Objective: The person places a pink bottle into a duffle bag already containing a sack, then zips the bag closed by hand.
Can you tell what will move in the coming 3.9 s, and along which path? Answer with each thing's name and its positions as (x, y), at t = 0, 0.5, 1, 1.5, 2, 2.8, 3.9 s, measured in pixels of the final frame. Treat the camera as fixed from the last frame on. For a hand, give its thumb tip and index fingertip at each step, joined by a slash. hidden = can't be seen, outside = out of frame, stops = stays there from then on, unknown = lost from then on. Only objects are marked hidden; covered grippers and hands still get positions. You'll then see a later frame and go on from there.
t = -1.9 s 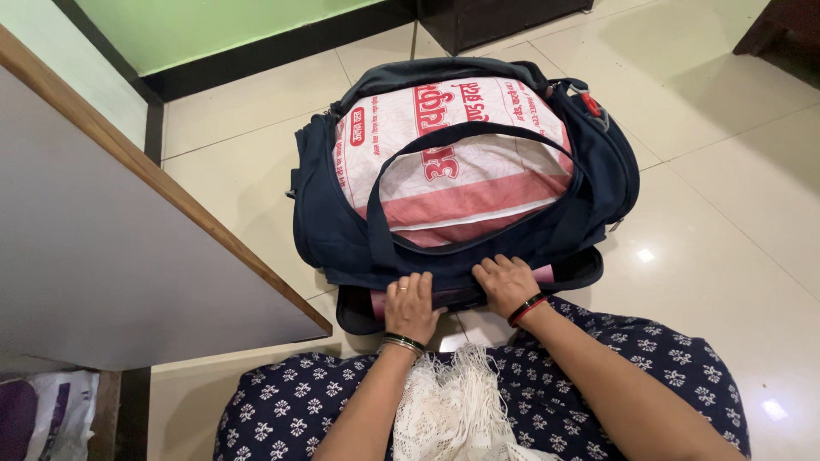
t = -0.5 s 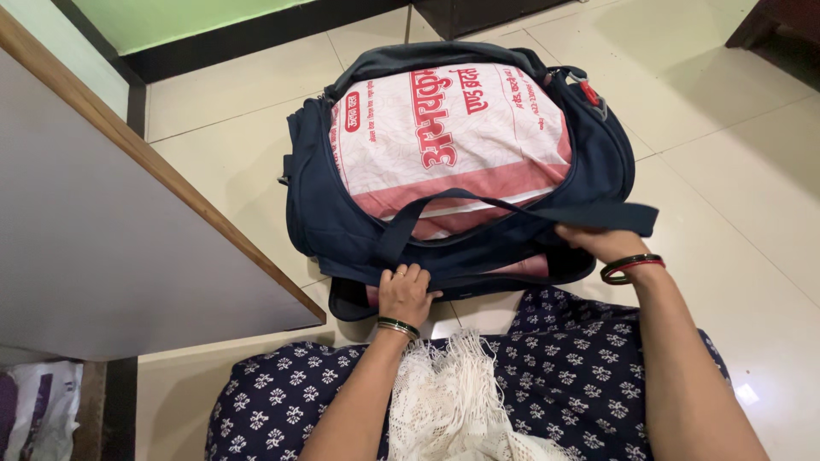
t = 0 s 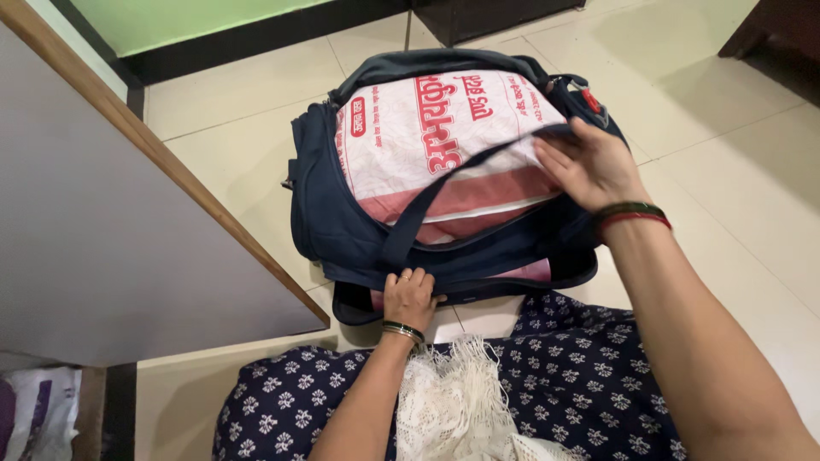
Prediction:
right hand: (578, 118)/(552, 127) (492, 79)/(470, 107) (533, 155)/(518, 149) (623, 224)/(615, 227) (600, 232)/(586, 234) (593, 243)/(586, 250) (599, 246)/(608, 252)

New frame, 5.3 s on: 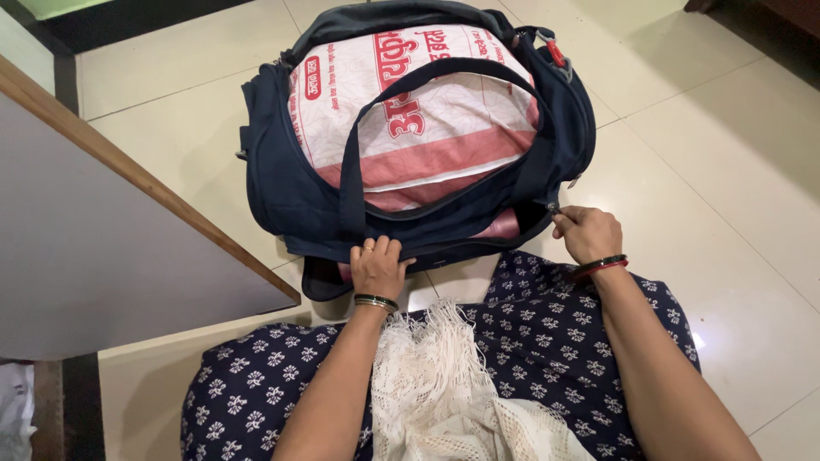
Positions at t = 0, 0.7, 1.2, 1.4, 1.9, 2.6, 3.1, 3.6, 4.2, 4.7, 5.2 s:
pink bottle: (438, 246) (434, 260) (440, 270) (452, 270) stops
left hand: (412, 261)/(397, 254) (417, 269)/(418, 249) (467, 269)/(478, 246) (502, 247)/(514, 222) (529, 243)/(537, 205) (534, 219)/(540, 215) (534, 222)/(527, 223) (538, 232)/(531, 228) (516, 245)/(513, 242) (497, 252)/(491, 253) (481, 260)/(475, 261)
right hand: (557, 215)/(555, 220) (542, 219)/(554, 200) (548, 218)/(554, 220) (544, 220)/(549, 226) (544, 213)/(548, 222) (540, 213)/(544, 222) (539, 212)/(539, 232) (546, 206)/(538, 214) stops

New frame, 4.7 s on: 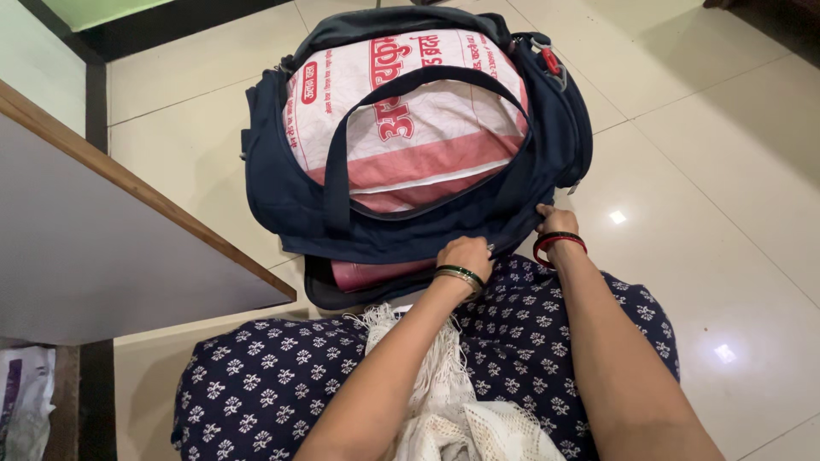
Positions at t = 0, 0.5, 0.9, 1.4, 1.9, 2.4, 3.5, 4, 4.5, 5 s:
left hand: (489, 254)/(483, 254) (472, 261)/(467, 261) (461, 265)/(455, 265) (447, 269)/(442, 270) (400, 279)/(395, 280) (369, 285)/(363, 287) (367, 276)/(357, 282) (366, 275)/(360, 290) (365, 276)/(358, 290) (358, 274)/(351, 278)
right hand: (542, 207)/(535, 210) (540, 207)/(534, 213) (543, 207)/(535, 211) (542, 209)/(535, 213) (542, 207)/(540, 217) (543, 208)/(536, 213) (415, 276)/(399, 244) (387, 288)/(379, 265) (383, 278)/(376, 267) (391, 279)/(378, 266)

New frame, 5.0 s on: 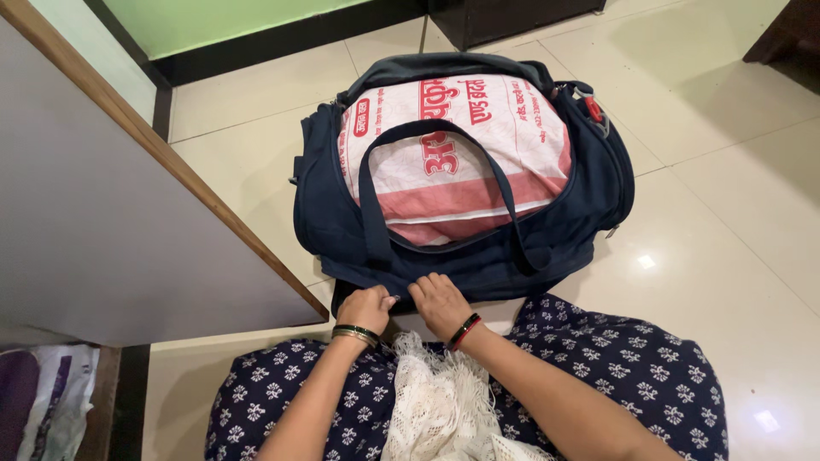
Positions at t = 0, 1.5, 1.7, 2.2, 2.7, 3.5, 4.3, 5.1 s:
navy duffle bag: (464, 184) (461, 194) (461, 194) (461, 196) (462, 198) (461, 204) (467, 199) (469, 196)
left hand: (394, 298)/(386, 301) (346, 301)/(343, 300) (345, 303)/(339, 301) (341, 302)/(335, 296) (339, 297)/(335, 288) (328, 297)/(328, 298) (336, 297)/(329, 307) (331, 301)/(324, 307)

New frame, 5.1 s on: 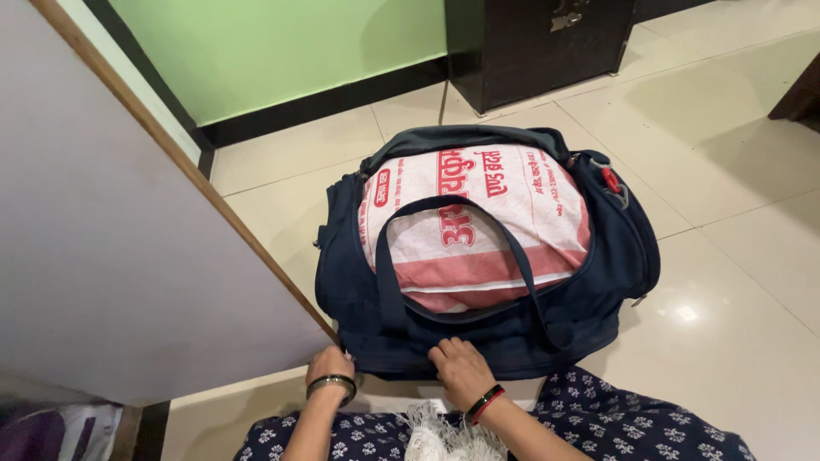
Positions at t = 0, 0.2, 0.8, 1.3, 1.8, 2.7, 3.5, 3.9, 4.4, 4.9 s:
navy duffle bag: (484, 254) (486, 250) (484, 255) (484, 253) (482, 256) (480, 256) (475, 258) (476, 252) (471, 256) (466, 260)
left hand: (347, 355)/(340, 361) (352, 350)/(344, 358) (342, 356)/(337, 356) (345, 352)/(337, 348) (341, 354)/(337, 349) (339, 354)/(341, 361) (340, 339)/(332, 343) (338, 333)/(332, 337) (332, 286)/(318, 263) (362, 308)/(343, 269)
right hand: (443, 376)/(432, 361) (445, 375)/(432, 358) (446, 374)/(433, 358) (447, 378)/(436, 367) (367, 377)/(362, 361) (351, 357)/(355, 344) (361, 362)/(357, 349) (362, 358)/(359, 348) (375, 339)/(362, 316) (432, 302)/(421, 257)

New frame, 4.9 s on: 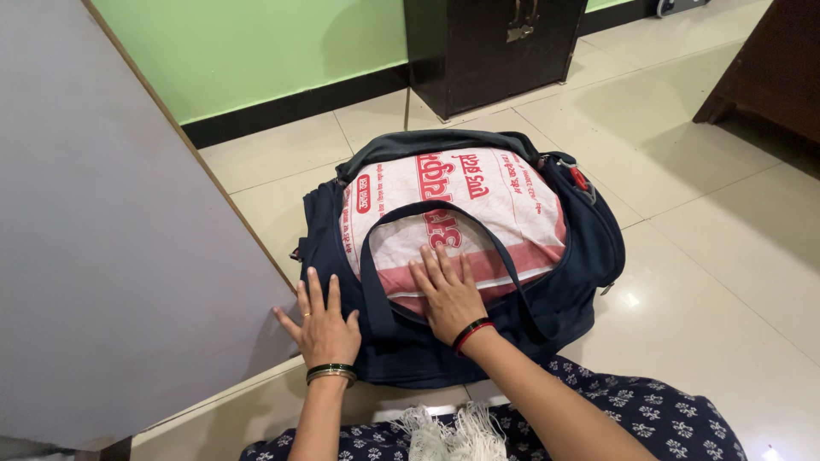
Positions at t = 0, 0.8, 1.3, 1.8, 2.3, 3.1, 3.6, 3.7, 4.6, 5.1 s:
left hand: (354, 315)/(332, 276) (361, 331)/(341, 284) (366, 327)/(344, 284) (356, 316)/(341, 275) (338, 299)/(351, 278) (403, 285)/(381, 230) (427, 210)/(405, 187) (430, 201)/(408, 180) (437, 182)/(411, 172) (431, 173)/(412, 154)
right hand: (427, 303)/(413, 259) (437, 327)/(413, 264) (438, 328)/(415, 270) (473, 244)/(476, 205) (485, 366)/(465, 369) (466, 262)/(464, 207) (446, 249)/(468, 196) (446, 250)/(467, 196) (446, 185)/(458, 156) (446, 178)/(459, 150)

